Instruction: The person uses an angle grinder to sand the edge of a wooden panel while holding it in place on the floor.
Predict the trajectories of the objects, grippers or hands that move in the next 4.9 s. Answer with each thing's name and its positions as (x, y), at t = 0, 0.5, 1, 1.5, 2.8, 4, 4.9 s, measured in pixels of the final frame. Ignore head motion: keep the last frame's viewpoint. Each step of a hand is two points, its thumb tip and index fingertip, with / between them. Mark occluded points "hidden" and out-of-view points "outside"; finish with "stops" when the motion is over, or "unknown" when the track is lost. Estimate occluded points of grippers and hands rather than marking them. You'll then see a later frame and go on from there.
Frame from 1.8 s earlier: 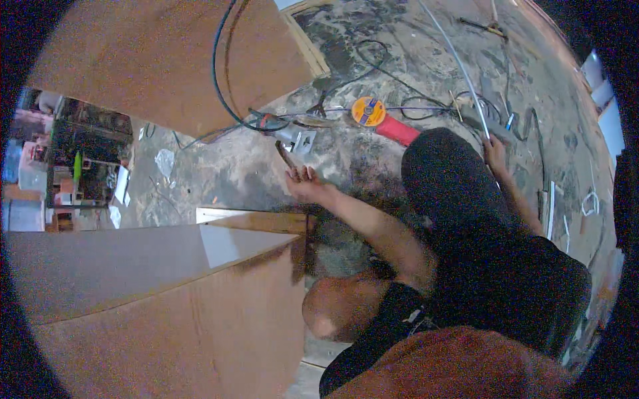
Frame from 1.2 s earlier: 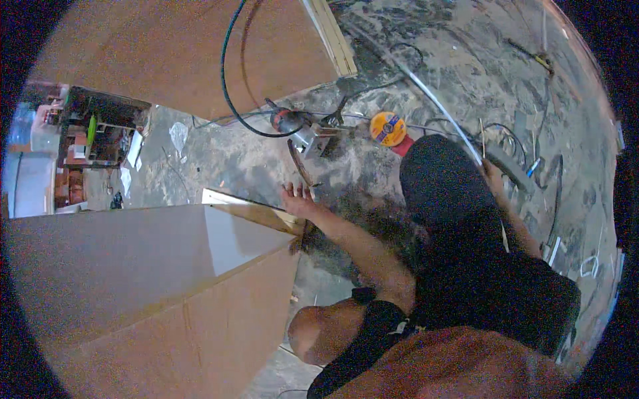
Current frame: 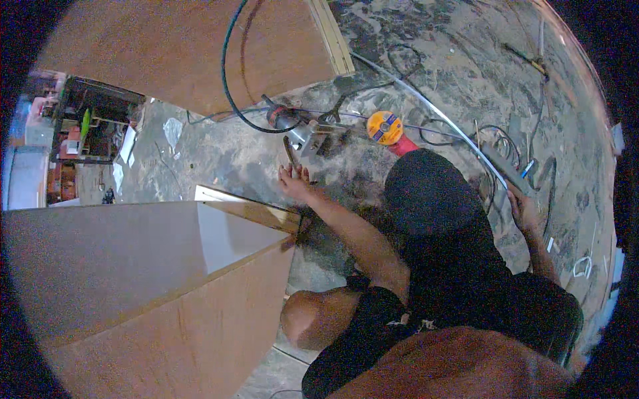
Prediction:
red angle grinder: (399, 144) (399, 144) (399, 144) (399, 144) (417, 144) (437, 86) (431, 67)
long silver metal strip: (448, 124) (451, 136) (438, 144) (517, 157) (533, 128) stops
black and silver trim router with red band: (292, 124) (292, 124) (292, 124) (292, 124) (292, 124) (281, 134) (276, 137)
left hand: (280, 170)/(282, 166) (284, 166)/(287, 164) (288, 160)/(289, 159) unknown
right hand: (512, 195)/(510, 184) (513, 203)/(513, 194) (498, 218)/(493, 226) (525, 196)/(526, 195) (344, 171)/(348, 161) (436, 99)/(437, 100) (428, 77)/(430, 76)

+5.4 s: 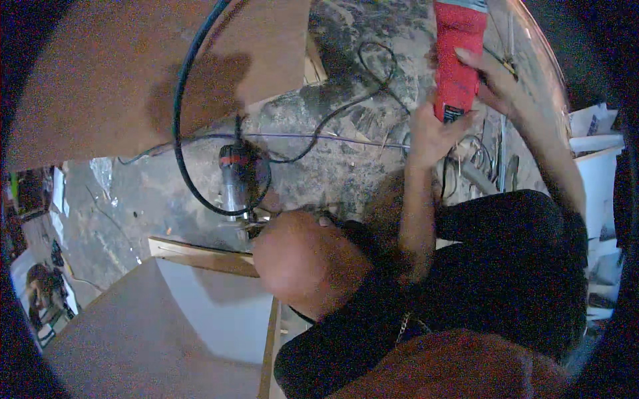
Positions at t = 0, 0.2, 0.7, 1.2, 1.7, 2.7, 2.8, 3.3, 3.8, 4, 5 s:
red angle grinder: (459, 52) (427, 52) (374, 79) (360, 87) (355, 89) (371, 88) (381, 90) (388, 92) (360, 91) (364, 77) (361, 72)
left hand: (473, 118)/(455, 96) (434, 108)/(401, 82) (383, 125)/(360, 106) (366, 126)/(359, 124) (361, 133)/(357, 129) (295, 86)/(282, 94) (300, 82)/(289, 91) (303, 84)/(299, 83) (296, 85)/(301, 86) (366, 105)/(356, 101) (374, 114)/(360, 110)
right hand: (461, 53)/(439, 46) (417, 10)/(415, 12) (389, 40)/(369, 42) (368, 50)/(354, 57) (358, 54)/(345, 59) (389, 49)/(376, 51) (401, 53)/(388, 53) (403, 57)/(395, 53) (364, 54)/(351, 60) (368, 47)/(353, 52) (366, 41)/(346, 48)

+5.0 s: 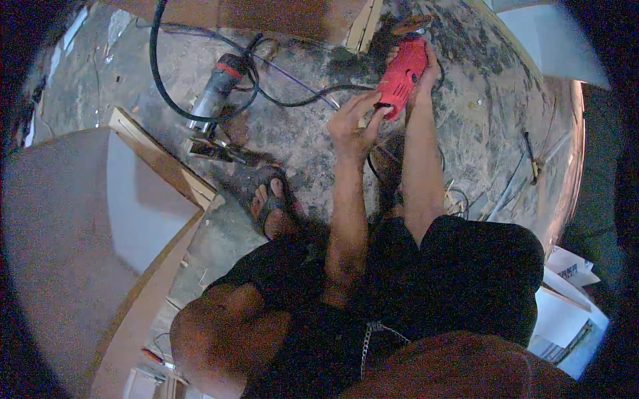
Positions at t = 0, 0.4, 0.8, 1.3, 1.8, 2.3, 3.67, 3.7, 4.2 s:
red angle grinder: (403, 72) (402, 69) (395, 71) (390, 71) (397, 70) (396, 72) (377, 69) stops
left hand: (388, 109)/(377, 95) (380, 108)/(375, 99) (392, 118)/(377, 106) (383, 104)/(359, 96) (407, 121)/(389, 95) (409, 112)/(390, 93) (395, 104)/(377, 85) (393, 103)/(374, 85) (398, 103)/(367, 82)
right hand: (428, 47)/(405, 40) (427, 41)/(404, 36) (422, 41)/(400, 38) (409, 39)/(392, 40) (389, 50)/(413, 40) (386, 56)/(403, 47) (369, 50)/(384, 43) (366, 49)/(381, 42) (368, 50)/(387, 42)

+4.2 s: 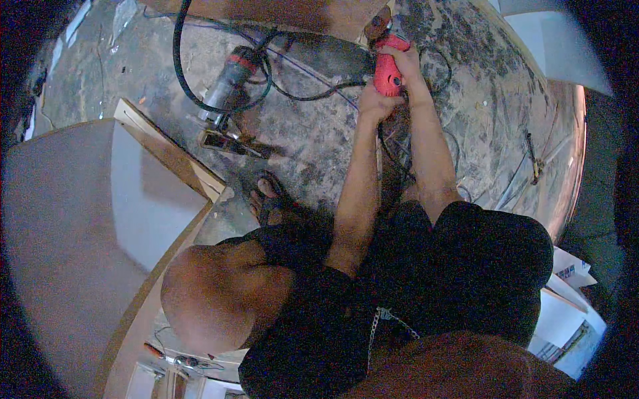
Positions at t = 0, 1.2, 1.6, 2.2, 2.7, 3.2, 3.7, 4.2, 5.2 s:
left hand: (409, 102)/(379, 80) (399, 100)/(376, 83) (403, 100)/(379, 81) (414, 101)/(390, 80) (403, 98)/(379, 78) (405, 99)/(380, 80) (402, 96)/(378, 78) (402, 97)/(378, 82) (396, 98)/(377, 80)

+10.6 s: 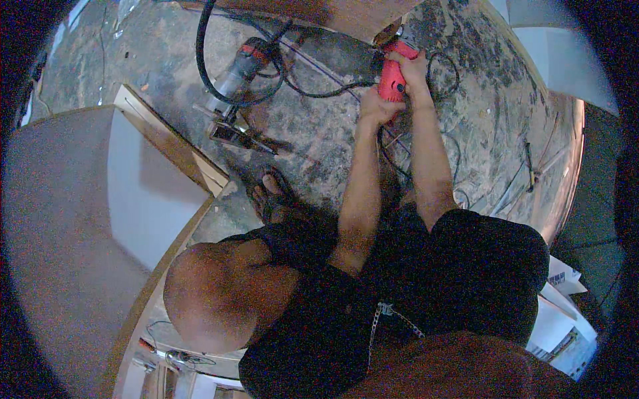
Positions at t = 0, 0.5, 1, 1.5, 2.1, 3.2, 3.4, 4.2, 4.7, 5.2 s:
left hand: (403, 107)/(387, 95) (401, 109)/(381, 96) (403, 113)/(389, 98) (399, 112)/(382, 96) (393, 116)/(379, 96) (404, 117)/(390, 101) (400, 114)/(384, 100) stops
right hand: (388, 53)/(402, 43) (382, 53)/(401, 45) (387, 61)/(403, 48) (381, 59)/(401, 49) (377, 59)/(393, 50) (386, 64)/(407, 52) (380, 61)/(399, 50) stops

